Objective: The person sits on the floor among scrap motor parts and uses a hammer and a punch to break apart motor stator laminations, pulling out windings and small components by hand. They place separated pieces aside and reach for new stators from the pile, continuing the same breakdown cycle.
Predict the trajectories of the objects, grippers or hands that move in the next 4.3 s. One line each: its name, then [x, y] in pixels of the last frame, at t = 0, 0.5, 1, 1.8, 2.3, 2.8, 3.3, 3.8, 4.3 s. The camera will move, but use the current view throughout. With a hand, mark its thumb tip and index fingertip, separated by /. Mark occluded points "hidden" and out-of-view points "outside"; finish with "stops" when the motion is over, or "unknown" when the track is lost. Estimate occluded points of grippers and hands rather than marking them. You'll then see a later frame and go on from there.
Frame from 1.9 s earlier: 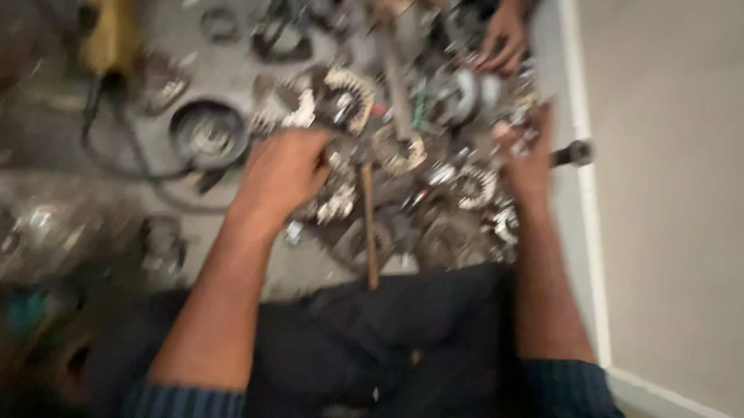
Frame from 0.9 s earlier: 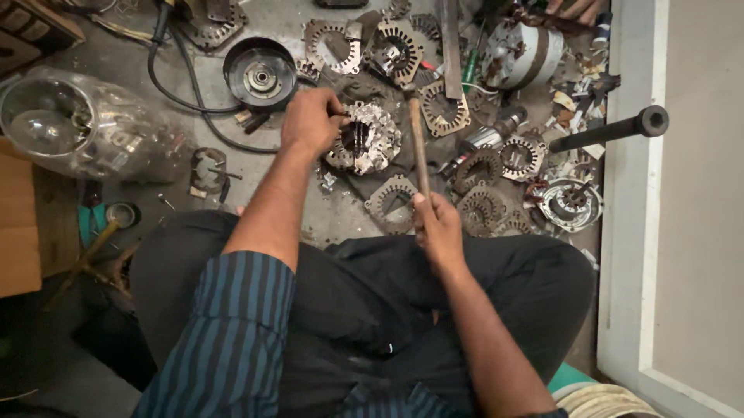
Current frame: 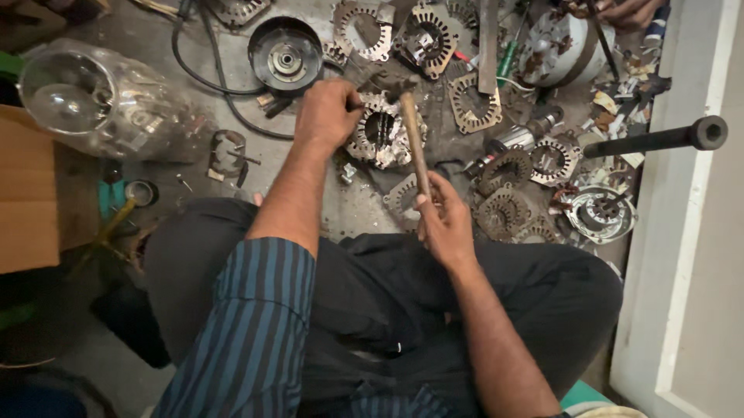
wooden-handled hammer: [416, 149] [404, 135] [395, 142] [411, 133] [400, 133] [397, 141] [402, 136] [395, 149] [428, 136]
small metal punch: [359, 110] hidden hidden hidden hidden hidden hidden hidden [358, 89]
left hand: [359, 111]/[356, 103] [358, 111]/[355, 104] [361, 111]/[355, 105] [353, 112]/[352, 102] [353, 111]/[348, 105] [351, 116]/[348, 107] [351, 109]/[350, 103] [352, 108]/[348, 102] [359, 91]/[355, 81]
right hand: [419, 198]/[424, 174] [411, 192]/[420, 156] [405, 195]/[413, 157] [412, 193]/[423, 157] [408, 196]/[416, 159] [406, 199]/[415, 163] [406, 199]/[417, 162] [403, 201]/[409, 165] [425, 187]/[437, 154]

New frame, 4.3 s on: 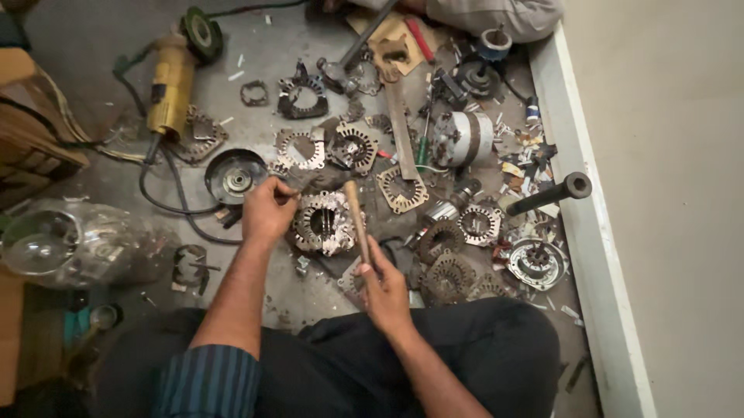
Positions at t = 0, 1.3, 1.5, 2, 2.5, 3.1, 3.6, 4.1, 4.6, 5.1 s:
wooden-handled hammer: [358, 223] [357, 221] [354, 223] [357, 227] [388, 225] [375, 241] [371, 247] [369, 247] [385, 240] [388, 238]
small metal punch: [295, 195] hidden hidden [298, 200] [295, 182] [343, 258] [338, 262] [345, 258] [358, 255] [361, 258]
left hand: [297, 196]/[292, 190] [316, 214]/[303, 191] [301, 207]/[303, 188] [299, 202]/[298, 193] [295, 186]/[296, 174] [326, 262]/[331, 257] [337, 266]/[334, 243] [345, 260]/[339, 253] [346, 256]/[350, 242] [366, 277]/[353, 254]
right hand: [363, 266]/[369, 236] [359, 263]/[363, 239] [358, 265]/[364, 238] [357, 264]/[362, 238] [372, 272]/[375, 253] [347, 275]/[352, 255] [347, 276]/[347, 264] [353, 277]/[345, 262] [366, 265]/[355, 255] [372, 260]/[364, 252]

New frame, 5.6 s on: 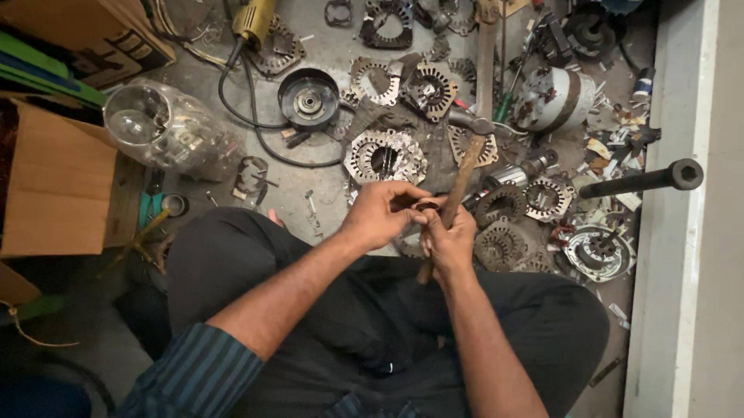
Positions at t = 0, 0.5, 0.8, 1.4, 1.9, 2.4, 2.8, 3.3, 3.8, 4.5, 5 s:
wooden-handled hammer: [458, 186] [465, 196] [425, 194] [404, 191] [433, 199] [408, 183] [407, 175] [406, 177] [396, 177] [458, 177] [541, 212]
small metal punch: [425, 206] [431, 208] [399, 200] [353, 159] [316, 134] [254, 92] hidden hidden hidden hidden hidden
left hand: [420, 217]/[428, 197] [423, 217]/[434, 199] [406, 201]/[399, 195] [358, 157]/[349, 156] [239, 96]/[239, 102] [271, 88]/[272, 89] [278, 88]/[278, 94] [285, 96]/[278, 119] [284, 101]/[282, 112] [291, 110]/[287, 119] [298, 114]/[294, 120]
right hand: [428, 209]/[427, 205] [432, 211]/[436, 206] [412, 206]/[405, 207] [408, 224]/[413, 189] [415, 228]/[423, 202] [409, 217]/[415, 186] [413, 211]/[416, 179] [411, 216]/[414, 184] [406, 212]/[410, 183] [416, 204]/[422, 208] [458, 205]/[462, 199]

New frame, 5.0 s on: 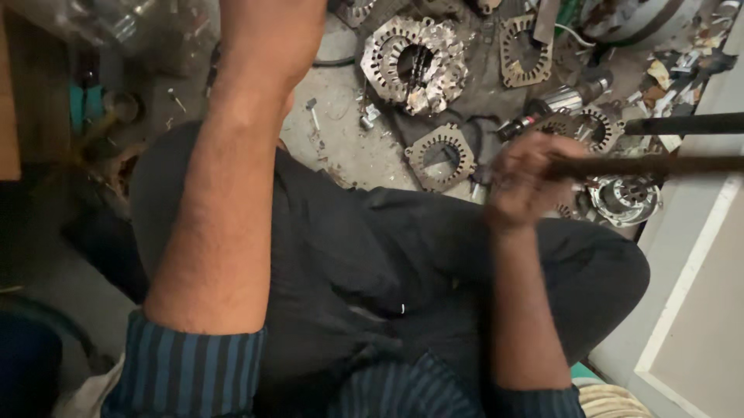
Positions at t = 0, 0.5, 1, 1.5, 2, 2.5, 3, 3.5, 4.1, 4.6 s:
wooden-handled hammer: [651, 166] [530, 109] [535, 93] [471, 111] [461, 91] [572, 76] [587, 83] [604, 61] [583, 62] [590, 63]
small metal punch: hidden outside outside outside [362, 6] hidden hidden hidden hidden hidden
left hand: outside outside outside outside [360, 12]/outside [335, 148]/[334, 142] [338, 152]/[332, 150] [350, 175]/[346, 163] [346, 147]/[342, 140] [359, 166]/[359, 168]
right hand: [528, 143]/[534, 134] [480, 147]/[481, 143] [498, 136]/[486, 140] [476, 170]/[479, 173] [462, 143]/[464, 146] [540, 143]/[533, 165] [574, 154]/[564, 167] [573, 143]/[555, 163] [561, 147]/[549, 161] [563, 141]/[546, 159]

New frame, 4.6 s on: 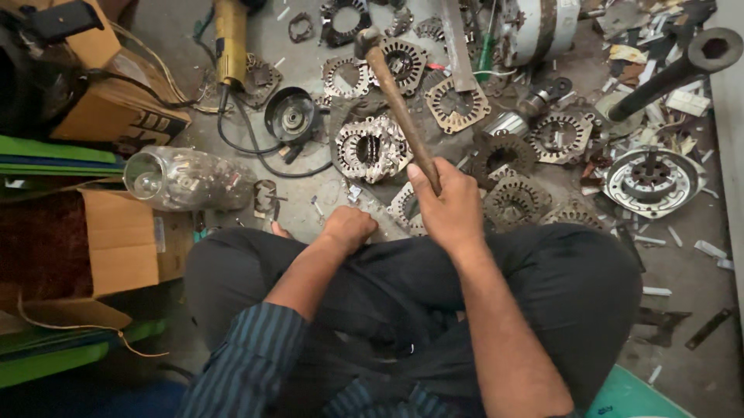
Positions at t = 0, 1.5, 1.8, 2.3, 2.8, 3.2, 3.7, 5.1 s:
wooden-handled hammer: [401, 113] [417, 242] [420, 140] [398, 130] [417, 120] [408, 134] [412, 138] [390, 151]
small metal punch: hidden [316, 113] [314, 120] [305, 119] [310, 117] [308, 121] [321, 126] [345, 136]
left hand: [359, 233]/[362, 234] [302, 125]/[316, 112] [304, 131]/[315, 120] [296, 137]/[307, 122] [301, 137]/[311, 122] [300, 137]/[310, 123] [313, 145]/[322, 129] [336, 147]/[343, 134]
right hand: [410, 167]/[424, 183] [378, 170]/[383, 177] [410, 190]/[439, 199] [395, 180]/[402, 177] [410, 190]/[415, 207] [413, 183]/[426, 199] [422, 178]/[436, 189] [405, 183]/[427, 190]

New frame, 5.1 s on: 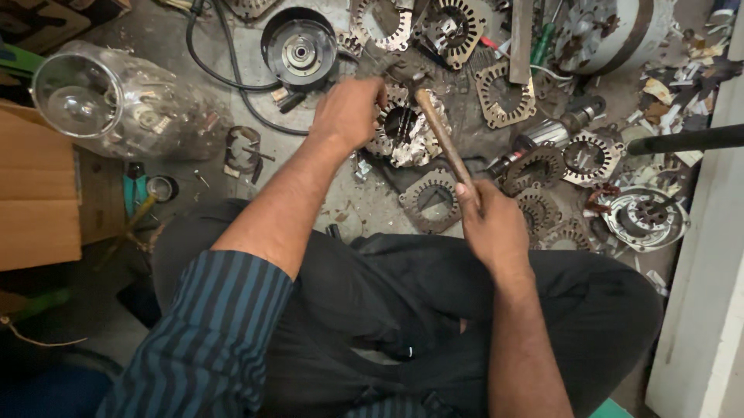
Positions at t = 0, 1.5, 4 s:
wooden-handled hammer: [443, 139] [423, 132] [453, 120]
left hand: [367, 113]/[379, 99] [335, 70]/[340, 64] [315, 41]/[314, 35]
right hand: [460, 185]/[471, 193] [450, 190]/[447, 197] [464, 186]/[455, 205]

